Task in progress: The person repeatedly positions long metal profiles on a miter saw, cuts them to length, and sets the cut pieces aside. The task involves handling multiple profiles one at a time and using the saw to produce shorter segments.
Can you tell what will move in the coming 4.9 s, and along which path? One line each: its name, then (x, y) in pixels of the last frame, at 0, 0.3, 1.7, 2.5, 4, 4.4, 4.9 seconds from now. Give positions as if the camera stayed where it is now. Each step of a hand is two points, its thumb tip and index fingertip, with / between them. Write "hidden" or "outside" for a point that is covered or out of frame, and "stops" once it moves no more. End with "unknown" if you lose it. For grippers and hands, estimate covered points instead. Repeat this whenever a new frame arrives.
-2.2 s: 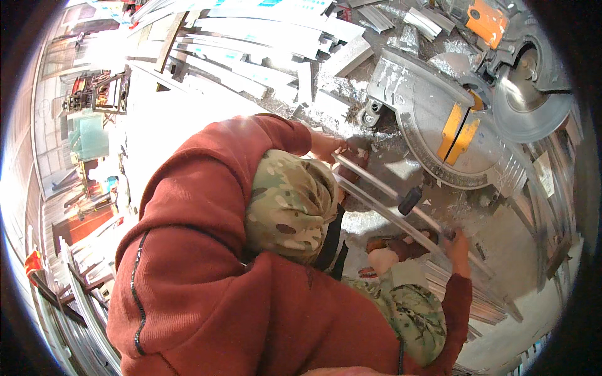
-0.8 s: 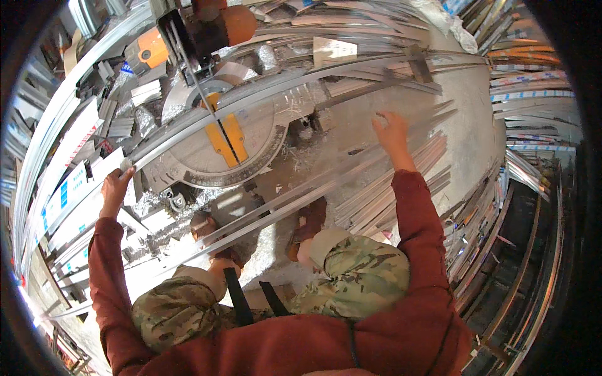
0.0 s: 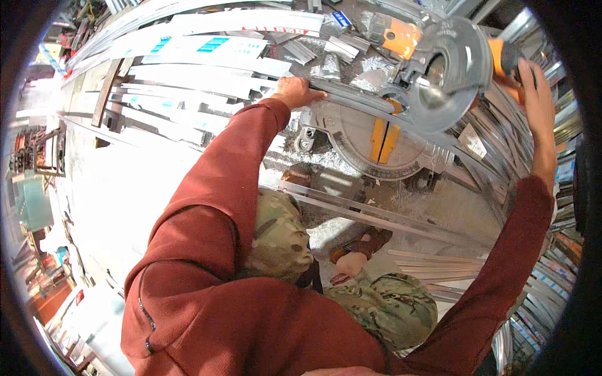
orange and grey miter saw: (450, 73) (424, 111) (402, 109) (407, 114) (440, 64) stops
silver metal profile: (386, 114) (377, 112) (352, 103) (350, 103) (340, 162) (368, 181) (412, 193)
left hand: (326, 97)/(301, 93) (322, 97)/(300, 94) (315, 93)/(290, 86) (316, 94)/(290, 86) (309, 155)/(299, 154) (336, 178)/(332, 173) (358, 190)/(356, 189)
right hand: (517, 65)/(524, 63) (462, 156)/(471, 145) (412, 190)/(435, 186) (407, 194)/(433, 192) (443, 247)/(448, 247) (411, 225)/(411, 216) (419, 192)/(408, 191)

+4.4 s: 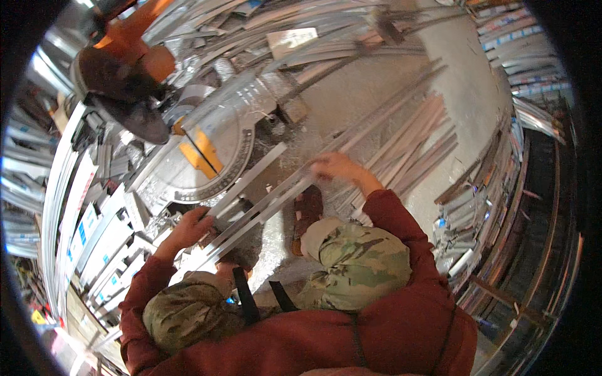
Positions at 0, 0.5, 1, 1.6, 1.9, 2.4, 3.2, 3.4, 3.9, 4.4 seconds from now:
silver metal profile: (240, 186) (269, 154) (295, 58) hidden hidden hidden hidden hidden hidden hidden
long silver metal profile: (268, 199) (268, 199) (268, 199) (253, 216) (244, 196) (267, 184) (198, 229) (184, 245) (215, 221) (205, 218)
left hand: (212, 218)/(212, 214) (229, 209)/(234, 205) (214, 228)/(214, 228) (217, 248)/(216, 241) (208, 244)/(203, 237) (194, 252)/(192, 250) (169, 279)/(167, 276) (153, 300)/(140, 289) (179, 272)/(169, 265) (168, 266)/(161, 265)
right hand: (317, 167)/(314, 157) (284, 142)/(278, 151) (321, 51)/(312, 56) (325, 151)/(324, 136) (329, 146)/(337, 134) (326, 163)/(333, 156) (341, 143)/(345, 141) (333, 151)/(338, 143) (303, 170)/(306, 164) (315, 155)/(311, 142)

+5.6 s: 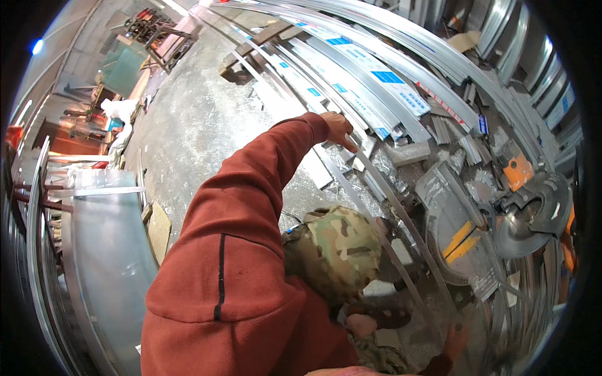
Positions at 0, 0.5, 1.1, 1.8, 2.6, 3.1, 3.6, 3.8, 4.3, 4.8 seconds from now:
orange and grey miter saw: (533, 214) (533, 214) (533, 214) (533, 214) (534, 229) (502, 246) (493, 248) (491, 247) (495, 241) (492, 240)
long silver metal profile: (376, 177) (449, 224) (451, 212) (467, 221) (465, 212) (459, 202) (458, 201) (457, 199) stops
left hand: (356, 152)/(347, 136) (394, 153)/(385, 141) (409, 144)/(399, 133) (403, 142)/(390, 134) (443, 175)/(438, 161) (440, 176)/(430, 157) (441, 176)/(427, 156) (440, 175)/(427, 155) (433, 167)/(428, 153) (438, 170)/(427, 151)
right hand: (453, 322)/(460, 324) (483, 311)/(494, 313) (475, 318)/(488, 321) (495, 297)/(503, 301) unknown

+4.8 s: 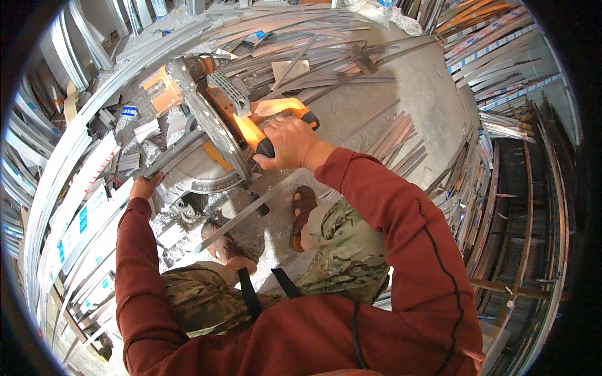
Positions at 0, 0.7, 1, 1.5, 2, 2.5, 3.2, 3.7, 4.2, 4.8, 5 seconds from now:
orange and grey miter saw: (216, 120) (213, 117) (196, 84) (186, 70) stops
long silver metal profile: (186, 153) (185, 156) (186, 156) (177, 172) (172, 177) (176, 170) (156, 174) (152, 190) (156, 184) (163, 192) (196, 182)
short metal profile segment: hidden hidden (280, 88) (280, 88) (280, 88) (294, 89) (363, 182) (364, 166) hidden hidden hidden
left hand: (161, 175)/(147, 182) (161, 174)/(147, 182) (160, 179)/(146, 187) (155, 189)/(143, 196) (157, 189)/(145, 196) (154, 188)/(145, 196) (134, 201)/(126, 211) (132, 219)/(123, 221) (134, 210)/(124, 212) (127, 226)/(115, 231) (162, 205)/(155, 209)
right hand: (259, 159)/(271, 138) (258, 154)/(270, 130) (292, 27)/(286, 23) (277, 81)/(284, 84) (287, 65)/(288, 73) (283, 93)/(287, 92) (366, 169)/(372, 174) (352, 171)/(367, 171) (329, 163)/(331, 159) (416, 114)/(406, 116) (358, 107)/(357, 112)

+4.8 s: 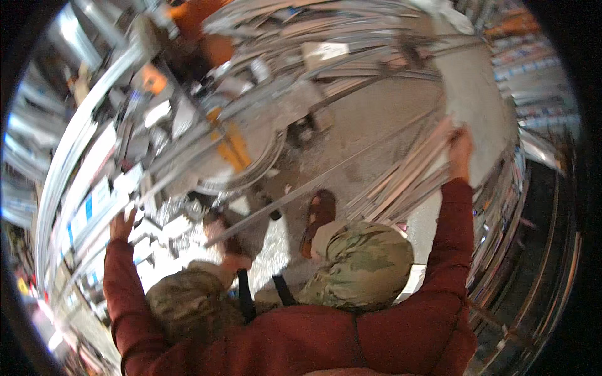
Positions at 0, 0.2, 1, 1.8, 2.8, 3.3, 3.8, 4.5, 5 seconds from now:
orange and grey miter saw: (179, 56) (179, 56) (179, 56) (179, 56) (210, 113) (221, 123) (221, 129) (222, 130) (225, 134)
long silver metal profile: (174, 177) (208, 172) (198, 147) (206, 142) (202, 140) stops
left hand: (134, 211)/(124, 215) (169, 195)/(163, 197) (155, 182)/(149, 181) (157, 179)/(145, 187) (174, 163)/(162, 174) stops
right hand: (462, 128)/(451, 128) (399, 110)/(396, 115) (363, 130)/(362, 134) (355, 135)/(354, 139) (239, 120)/(261, 89) (263, 155)/(283, 128) (263, 163)/(287, 135) (270, 168)/(288, 144) (274, 172)/(290, 149)

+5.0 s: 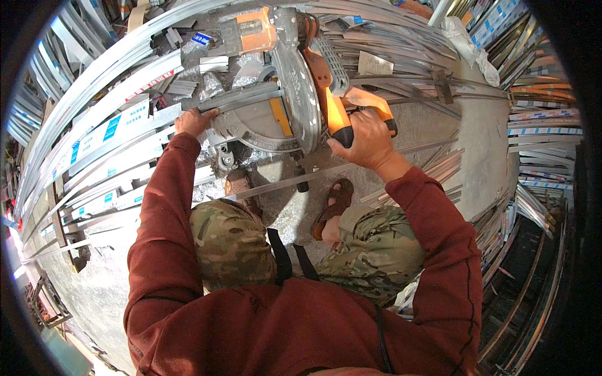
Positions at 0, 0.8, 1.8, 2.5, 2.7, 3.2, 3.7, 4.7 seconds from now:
orange and grey miter saw: (301, 96) (300, 29) (300, 29) (300, 29) (300, 29) (300, 29) (300, 29) (302, 72)
long silver metal profile: (250, 101) (231, 112) (205, 119) (287, 135) (293, 135) (260, 108) (263, 100) (249, 102)
short metal profile segment: hidden (370, 83) (417, 183) hidden hidden hidden hidden hidden
left hand: (218, 111)/(197, 119) (196, 124)/(182, 125) (165, 136)/(154, 142) (257, 142)/(250, 139) (259, 145)/(253, 144) (180, 137)/(168, 146) (178, 131)/(167, 138) (215, 113)/(202, 120)
right hand: (333, 141)/(352, 127) (365, 87)/(368, 77) (407, 183)/(417, 187) (358, 136)/(345, 138) (348, 122)/(337, 123) (379, 83)/(376, 87) (373, 81)/(371, 82) (349, 92)/(346, 55)

